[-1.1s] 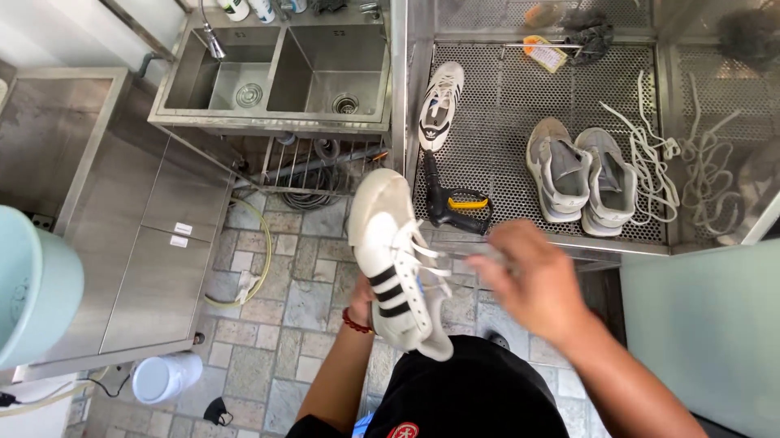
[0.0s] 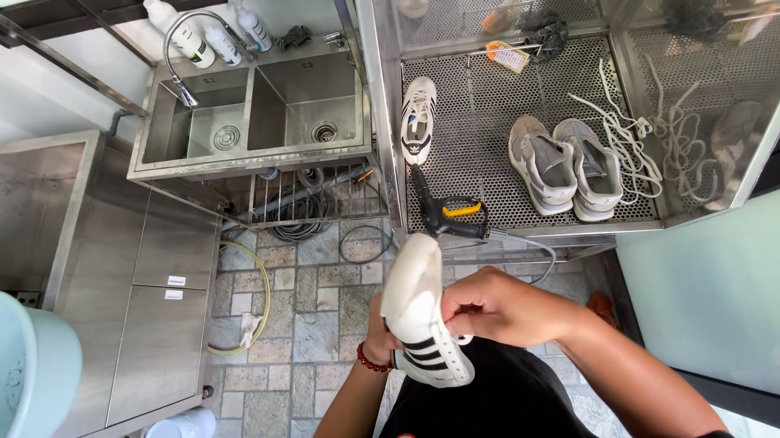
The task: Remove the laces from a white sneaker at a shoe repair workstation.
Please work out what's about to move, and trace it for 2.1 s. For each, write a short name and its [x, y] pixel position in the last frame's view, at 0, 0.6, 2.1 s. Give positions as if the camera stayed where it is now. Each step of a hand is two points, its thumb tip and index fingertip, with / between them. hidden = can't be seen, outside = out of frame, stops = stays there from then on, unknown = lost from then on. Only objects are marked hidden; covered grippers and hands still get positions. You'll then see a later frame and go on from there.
white sneaker with black stripes: [422, 319] [389, 301] [376, 278]
left hand: [402, 338]/[418, 278] [373, 332]/[394, 283] [361, 295]/[374, 267]
right hand: [448, 326]/[447, 321] [416, 319]/[405, 302] [701, 177]/[702, 176]

